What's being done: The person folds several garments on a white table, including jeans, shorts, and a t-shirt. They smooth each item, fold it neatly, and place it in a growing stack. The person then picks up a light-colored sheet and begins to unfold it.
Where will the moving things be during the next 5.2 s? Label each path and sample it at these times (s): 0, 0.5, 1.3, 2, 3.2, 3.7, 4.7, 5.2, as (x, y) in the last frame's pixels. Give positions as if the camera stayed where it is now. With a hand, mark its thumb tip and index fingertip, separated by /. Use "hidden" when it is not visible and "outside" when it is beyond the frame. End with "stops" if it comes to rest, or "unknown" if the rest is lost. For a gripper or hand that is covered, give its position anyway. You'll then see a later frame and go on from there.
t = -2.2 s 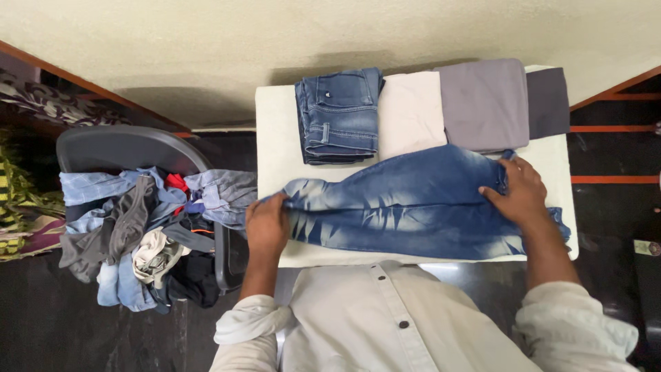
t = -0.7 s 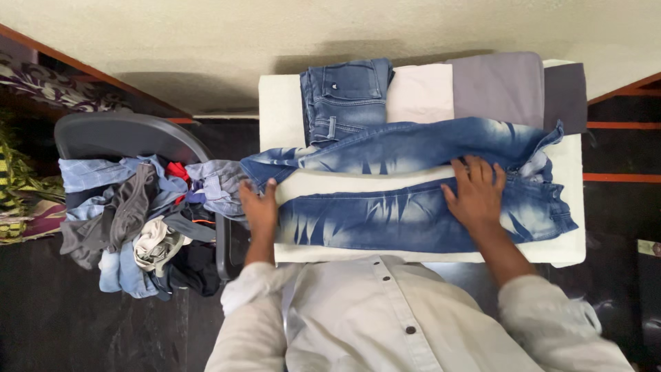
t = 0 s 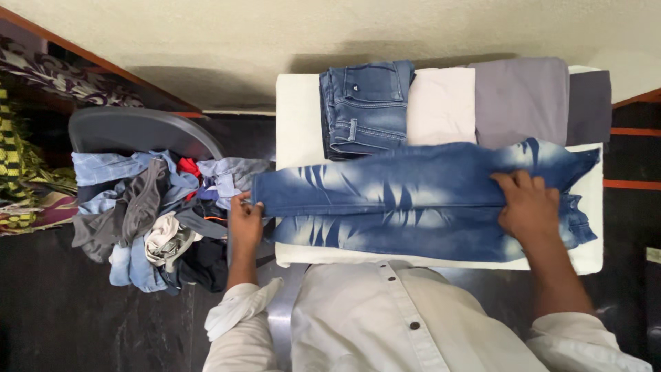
faded blue jeans with embroidered pocket: (423, 202) (424, 204) (422, 200) (435, 179) (453, 188) (431, 208) (439, 214) (442, 207)
left hand: (259, 203)/(250, 194) (285, 218)/(253, 201) (297, 262)/(292, 233) (255, 188)/(255, 177) (273, 194)/(260, 179) (262, 206)/(265, 203) (271, 203)/(273, 201) (278, 196)/(262, 186)
right hand: (507, 208)/(494, 175) (442, 257)/(447, 219) (520, 250)/(516, 219) (578, 150)/(606, 130) (626, 180)/outside (570, 202)/(608, 187) (557, 196)/(584, 175) (531, 188)/(547, 175)

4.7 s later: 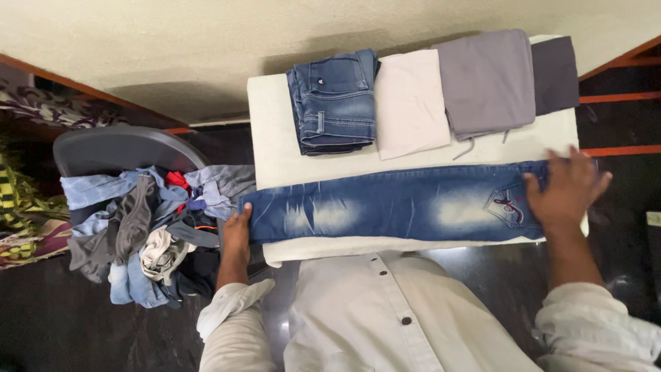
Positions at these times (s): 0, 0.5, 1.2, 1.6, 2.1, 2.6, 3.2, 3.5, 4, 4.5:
faded blue jeans with embroidered pocket: (415, 204) (416, 197) (409, 196) (416, 196) (472, 187) (482, 186) (447, 187) (366, 198) (344, 204) (351, 203)
left hand: (251, 208)/(253, 206) (257, 201)/(240, 192) (248, 223)/(245, 216) (265, 209)/(262, 196) (398, 214)/(405, 204) (412, 189)/(395, 181) (383, 186)/(383, 170) (294, 200)/(293, 189) (276, 205)/(263, 196) (281, 199)/(269, 189)
right hand: (528, 175)/(552, 152) (501, 170)/(515, 155) (498, 226)/(475, 200) (453, 239)/(450, 189) (433, 180)/(434, 161) (514, 175)/(544, 159) (497, 171)/(510, 167) (412, 176)/(427, 162) (397, 179)/(410, 169) (418, 186)/(431, 179)

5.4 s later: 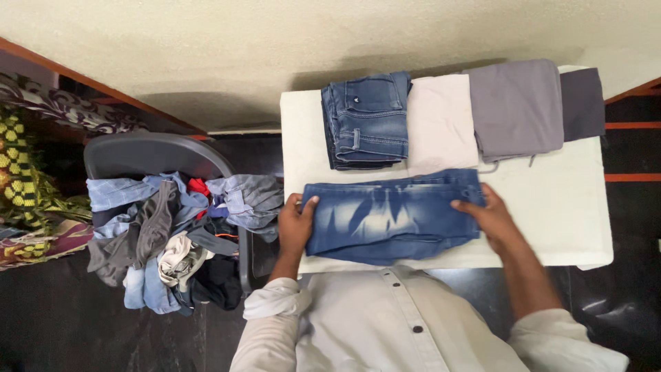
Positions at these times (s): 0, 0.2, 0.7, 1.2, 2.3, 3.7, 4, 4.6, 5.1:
faded blue jeans with embroidered pocket: (393, 218) (415, 212) (410, 211) (374, 206) (364, 210) (372, 210) (375, 148) (395, 95) (389, 94)
left hand: (317, 196)/(310, 200) (334, 194)/(320, 184) (402, 229)/(406, 201) (353, 204)/(349, 193) (353, 204)/(345, 174) (349, 199)/(335, 190) (356, 129)/(335, 113) (374, 107)/(360, 73) (374, 106)/(370, 72)
right hand: (455, 204)/(461, 185) (479, 202)/(482, 191) (452, 195)/(464, 179) (354, 220)/(363, 188) (356, 237)/(360, 193) (387, 212)/(386, 196) (399, 162)/(402, 137) (412, 114)/(439, 81) (392, 102)/(397, 71)

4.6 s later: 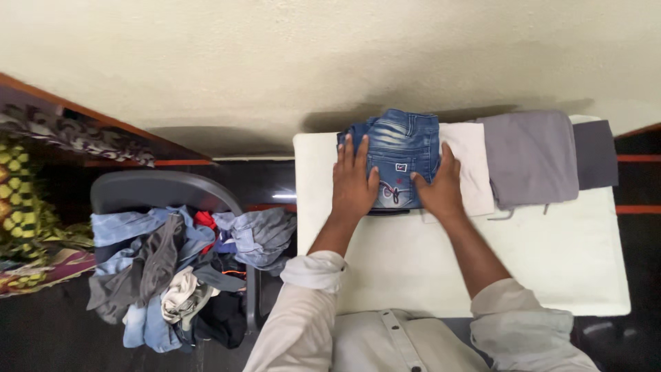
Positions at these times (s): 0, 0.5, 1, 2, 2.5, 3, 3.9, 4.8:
faded blue jeans with embroidered pocket: (398, 160) (392, 162) (414, 193) stops
dark gray shorts with orange trim: (219, 275) (219, 275) (219, 275) (219, 275) (212, 280) (197, 276) (196, 277) (214, 274)
left hand: (376, 171)/(362, 139) (377, 173)/(372, 141) (376, 183)/(364, 155) (207, 291)/(192, 279) (225, 292)/(205, 286) (188, 293)/(167, 281) (187, 287)/(172, 278) (185, 304)/(179, 293)
right hand: (415, 176)/(443, 145) (395, 168)/(400, 137) (393, 168)/(399, 141) (219, 297)/(208, 275) (226, 313)/(219, 295) (209, 310)/(202, 290) (195, 314)/(189, 297) (221, 289)/(215, 271)

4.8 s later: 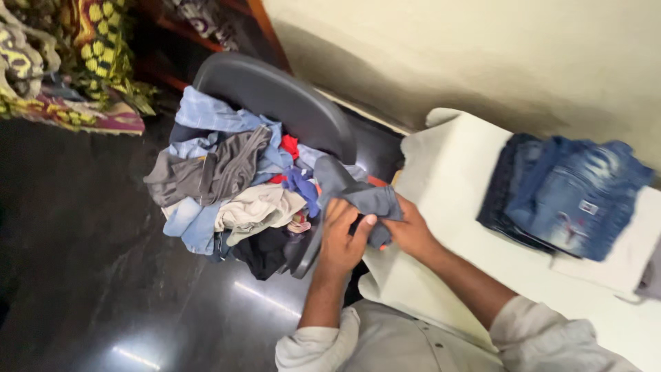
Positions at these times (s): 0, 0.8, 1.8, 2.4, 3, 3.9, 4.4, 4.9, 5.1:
dark gray shorts with orange trim: (359, 198) (578, 322) (638, 327) (628, 332) (542, 286) (542, 305) (500, 282) (505, 290) (496, 264)
left hand: (368, 214)/(365, 201) (574, 313)/(575, 306) outside (603, 276)/(594, 257) (530, 288)/(509, 252) (513, 292)/(500, 268) (484, 263)/(481, 265) (521, 298)/(503, 271) (506, 274)/(496, 243)
right hand: (376, 216)/(370, 195) outside outside outside (627, 308)/(624, 299) (623, 332)/(622, 314) (543, 316)/(538, 293) (541, 313)/(538, 291) (534, 296)/(535, 267)

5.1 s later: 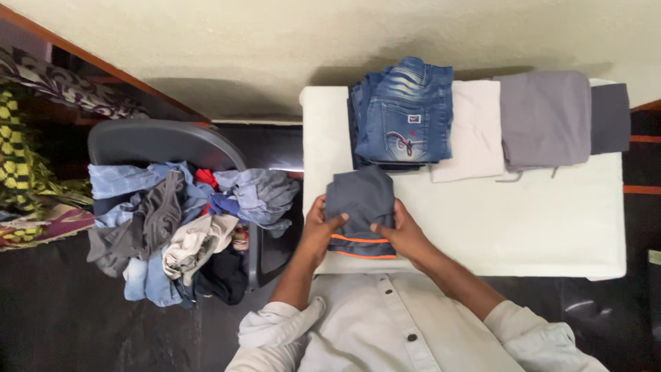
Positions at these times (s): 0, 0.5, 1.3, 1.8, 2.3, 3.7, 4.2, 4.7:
dark gray shorts with orange trim: (362, 212) (317, 124) (321, 114) (323, 114) (324, 138) stops
small royal blue garment with red and white trim: (224, 205) (224, 205) (224, 205) (224, 205) (224, 205) (211, 201) (285, 194) (385, 205)
left hand: (345, 218)/(336, 194) (303, 133)/(292, 108) (319, 129)/(306, 99) (323, 136)/(311, 100) (266, 179)/(255, 157) (202, 225)/(192, 210) (235, 213)/(208, 184) (371, 243)/(374, 226)
right hand: (373, 228)/(378, 203) (331, 138)/(346, 99) (323, 138)/(324, 98) (332, 138)/(330, 99) (282, 183)/(273, 158) (222, 231)/(209, 209) (264, 207)/(264, 195) (389, 257)/(411, 198)

